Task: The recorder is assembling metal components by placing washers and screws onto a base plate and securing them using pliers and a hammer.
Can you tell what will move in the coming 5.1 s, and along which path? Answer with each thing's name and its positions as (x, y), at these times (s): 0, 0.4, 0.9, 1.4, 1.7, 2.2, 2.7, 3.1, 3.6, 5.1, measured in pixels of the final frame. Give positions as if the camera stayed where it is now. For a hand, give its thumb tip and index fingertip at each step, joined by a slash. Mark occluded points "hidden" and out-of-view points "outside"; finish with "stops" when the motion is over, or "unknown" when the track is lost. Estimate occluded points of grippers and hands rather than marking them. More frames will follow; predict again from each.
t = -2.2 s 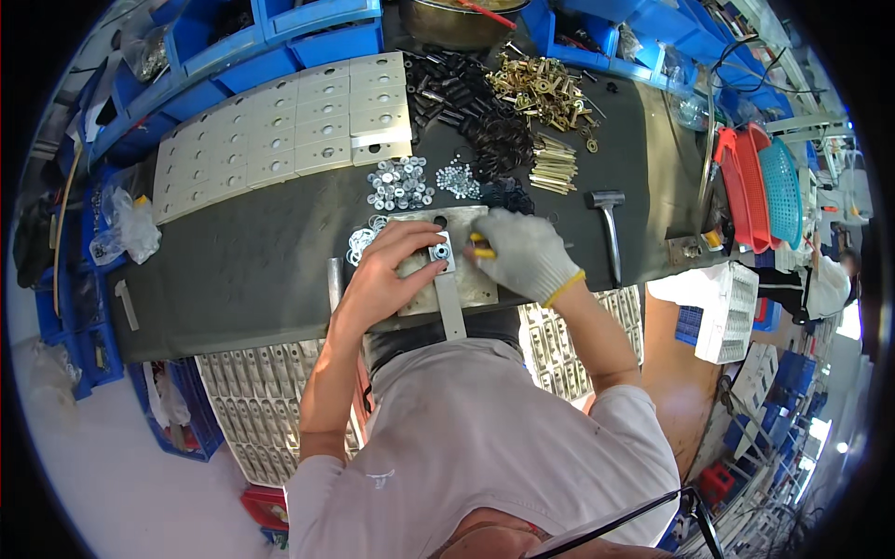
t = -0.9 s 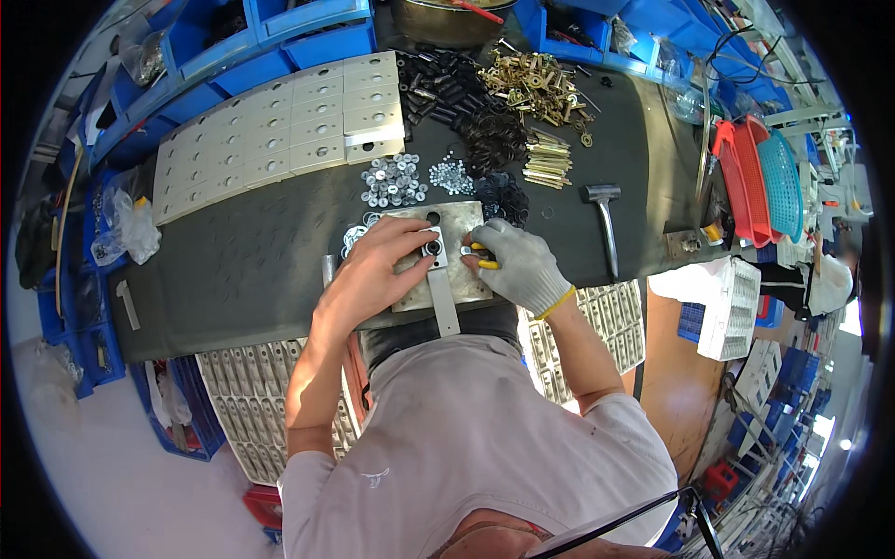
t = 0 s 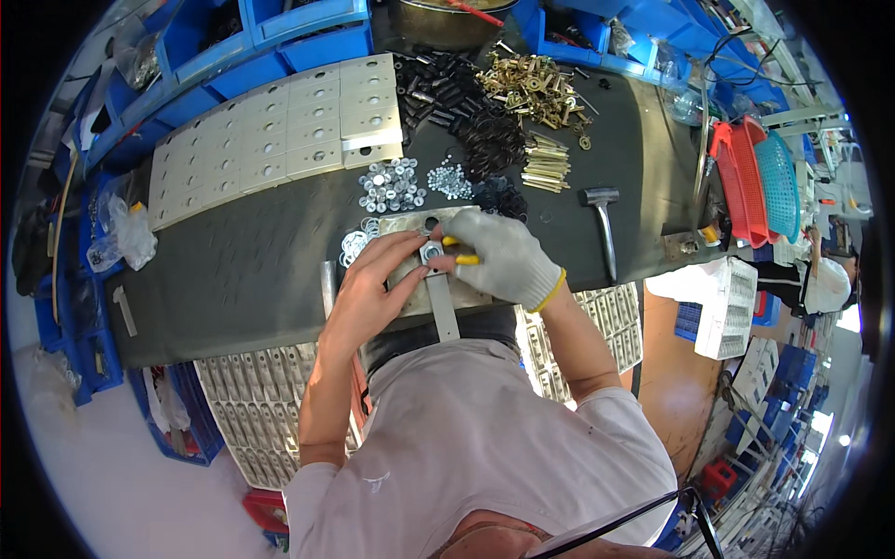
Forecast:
yellow-handled pliers: (460, 252) (449, 157) (466, 165) (465, 277) (462, 269) (465, 270) (465, 267) (545, 232) (489, 129) (567, 257)
rectangular metal base plate: (372, 138) (372, 138) (372, 138) (372, 138) (372, 138) (372, 138) (372, 138) (371, 125) (370, 121) (375, 262)
left hand: (423, 268)/(423, 239) (415, 187)/(418, 174) (427, 179)/(429, 172) (425, 241)/(419, 239) (427, 239)/(421, 236) (418, 246)/(428, 237) (413, 259)/(425, 245) (362, 142)/(363, 113) (360, 144)/(351, 118) (341, 256)/(375, 235)
right hand: (441, 257)/(445, 237) (462, 153)/(462, 147) (469, 175)/(470, 159) (450, 274)/(453, 264) (442, 267)/(453, 258) (441, 270)/(455, 256) (445, 268)/(457, 252) (560, 218)/(527, 225) (508, 109)/(485, 98) (594, 252)/(575, 239)

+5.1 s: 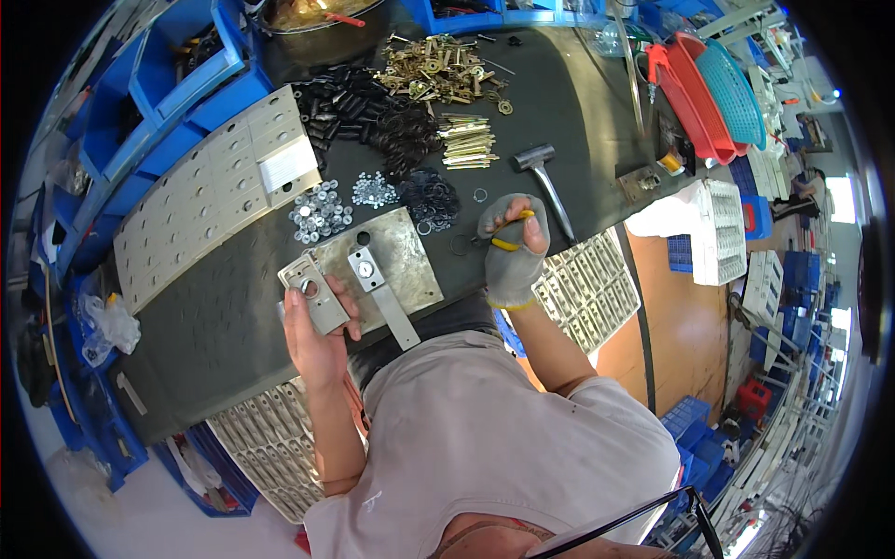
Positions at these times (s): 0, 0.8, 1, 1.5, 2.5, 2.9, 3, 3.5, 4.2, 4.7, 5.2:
yellow-handled pliers: (506, 233) (419, 329) (421, 331) (430, 346) (386, 324) (381, 326) (397, 334) (416, 376) (430, 286) (425, 275) (479, 160)
rectangular metal base plate: (313, 293) (342, 285) (345, 280) (348, 282) (358, 314) (371, 335) (372, 330) (366, 306) (360, 272) (364, 261) (357, 264)
black coil spring: (477, 240) (330, 288) (331, 284) (335, 288) hidden hidden hidden hidden (367, 275) (371, 265) (366, 266)
left hand: (286, 295)/(315, 266) (326, 284)/(348, 255) (340, 280)/(356, 254) (367, 278)/(365, 248) (385, 309)/(398, 298) (388, 310)/(399, 296) (393, 309)/(407, 308) (408, 319)/(421, 316) (347, 246)/(355, 245) (356, 238)/(359, 231) (311, 300)/(304, 287)
right hand: (532, 221)/(511, 212) (426, 385)/(416, 323) (421, 390)/(422, 331) (430, 374)/(423, 342) (391, 338)/(373, 342) (413, 362)/(353, 327) (457, 358)/(359, 300) (438, 408)/(384, 378) (390, 288)/(402, 288) (388, 277)/(406, 291) (480, 165)/(484, 150)

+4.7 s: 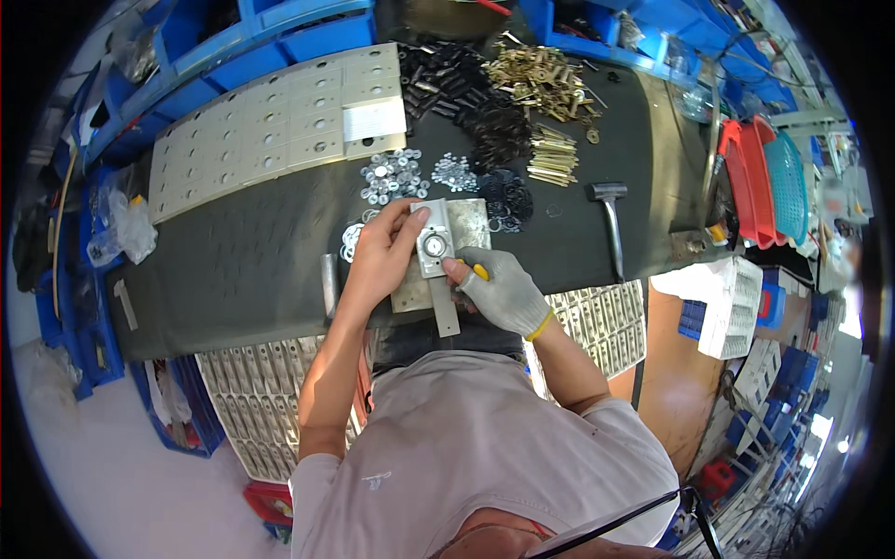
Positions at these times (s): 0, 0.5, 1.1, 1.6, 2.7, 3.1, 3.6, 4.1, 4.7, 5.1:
yellow-handled pliers: (480, 271) (549, 175) (549, 226) (479, 286) (474, 243) (471, 249) (448, 250) (517, 167) (552, 248) (564, 235)
left hand: (421, 215)/(422, 210) (357, 265)/(352, 249) (338, 222)/(337, 207) (374, 275)/(393, 264) (437, 261)/(406, 200) (437, 262)/(407, 199) (431, 259)/(402, 198) (424, 259)/(394, 201) (429, 260)/(398, 201) (435, 258)/(404, 199)
right hand: (446, 263)/(453, 281) (549, 181)/(556, 168) (519, 220)/(522, 212) (436, 280)/(434, 266) (454, 242)/(450, 230) (451, 243)/(446, 235) (430, 247)/(442, 232) (488, 183)/(500, 157) (546, 247)/(554, 231) (541, 228)/(546, 217)

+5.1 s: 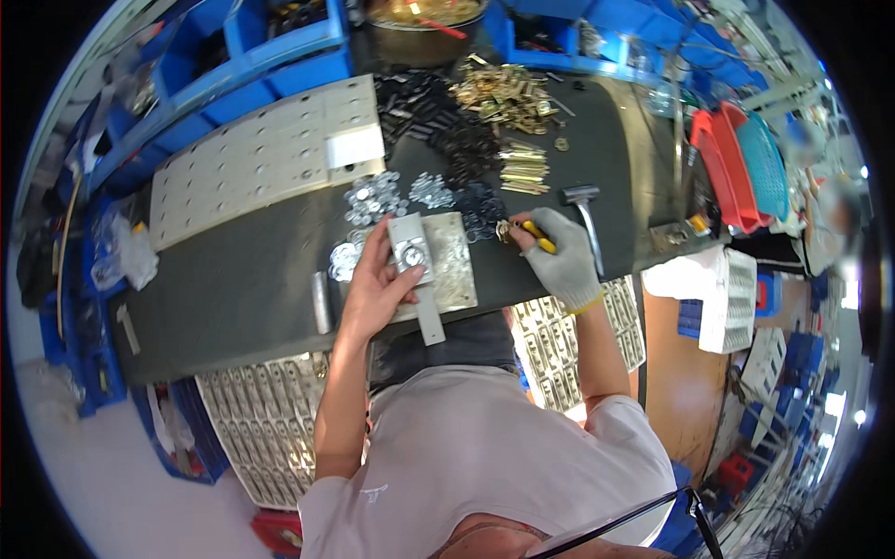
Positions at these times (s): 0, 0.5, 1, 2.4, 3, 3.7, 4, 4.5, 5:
yellow-handled pliers: (540, 238) (438, 264) (441, 270) (415, 217) (593, 212) (591, 269) (561, 287) (480, 264) (605, 231)
steel hammer: (589, 221) (589, 221) (589, 221) (589, 221) (587, 215) (546, 235) (510, 235) (443, 249) (595, 224)
cylindrical steel punch: (322, 302) (322, 302) (322, 302) (322, 302) (320, 292) (409, 247) (408, 247) (409, 255) (313, 301)
rectangular metal base plate: (411, 250) (398, 252) (392, 246) (387, 259) (393, 276) stops
brass cam washer: (505, 231) (410, 257) (413, 256) (419, 264) (419, 256) stops
left hand: (419, 270)/(387, 218) (421, 273)/(388, 216) (424, 273)/(411, 229) (421, 263)/(414, 238) (323, 289)/(303, 278) (412, 262)/(417, 230) (413, 266)/(415, 228) (413, 270)/(417, 236) (325, 304)/(310, 291)
right hand: (517, 232)/(521, 222) (424, 270)/(418, 247) (436, 269)/(420, 251) (419, 184)/(411, 238) (581, 221)/(596, 200) (544, 257)/(534, 233) (479, 263)/(480, 225) (443, 274)/(459, 255) (589, 228)/(603, 217)

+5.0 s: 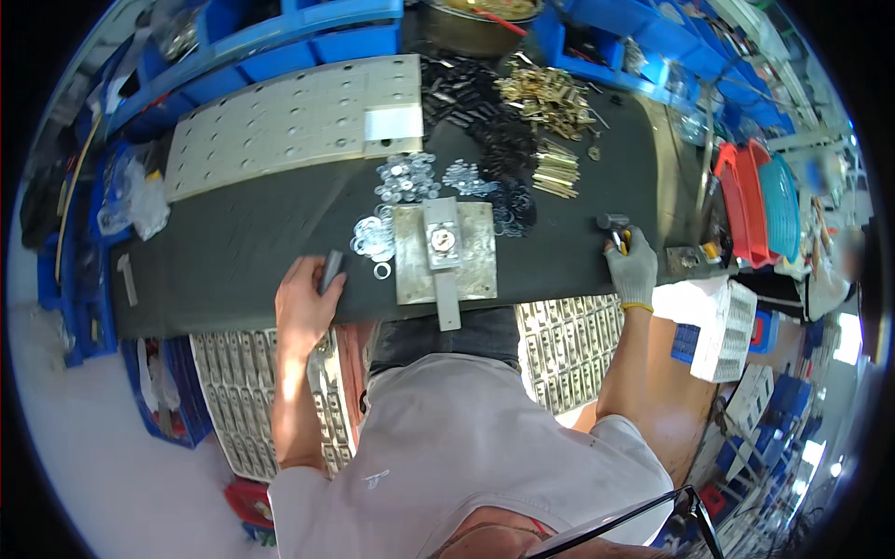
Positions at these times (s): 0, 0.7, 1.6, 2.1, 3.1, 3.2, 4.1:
yellow-handled pliers: (624, 243) (588, 208) (571, 250) (563, 236) (560, 234) (562, 224) (463, 203)
rectangular metal base plate: (442, 235) (465, 225) (471, 220) (472, 222) (455, 221) (450, 223) (437, 210)
left hand: (341, 276)/(327, 261) (452, 269)/(421, 207) (441, 259)/(423, 220) (425, 251)/(429, 227) (432, 251)/(433, 223) stops
right hand: (608, 238)/(623, 229) (632, 201)/(610, 193) (617, 252)/(583, 218) (606, 231)/(558, 202) (578, 238)/(548, 228) (592, 233)/(554, 211) (496, 222)/(448, 211)

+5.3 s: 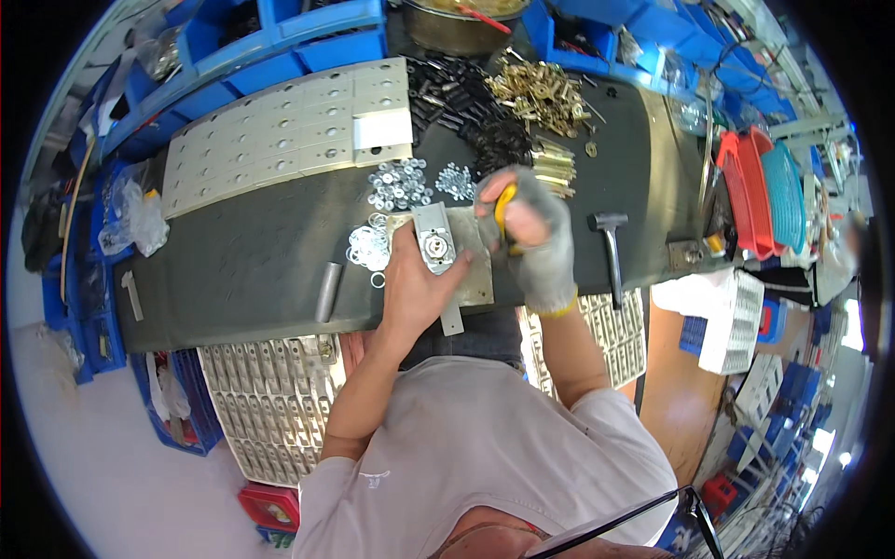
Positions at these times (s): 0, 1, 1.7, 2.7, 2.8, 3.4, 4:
yellow-handled pliers: (506, 217) (453, 303) (435, 285) (443, 276) (435, 282) (446, 131) (458, 267)
metal lever handle: (449, 306) (381, 260) (269, 383) hidden hidden hidden hidden
rectangular metal base plate: (435, 240) (310, 248) (259, 390) hidden hidden hidden hidden
metal lever handle: hidden hidden hidden (295, 359) (279, 385) (447, 291) (443, 299)
left hand: (455, 254)/(421, 216) (297, 265)/(353, 251) (277, 392)/(264, 382) (302, 373)/(275, 364) (282, 384)/(240, 376) (459, 283)/(444, 236) (450, 275)/(438, 230)
right hand: (526, 208)/(488, 200) (417, 322)/(428, 298) (406, 294)/(403, 284) (410, 280)/(405, 281) (409, 285)/(409, 287) (457, 126)/(461, 121) (448, 266)/(448, 244)

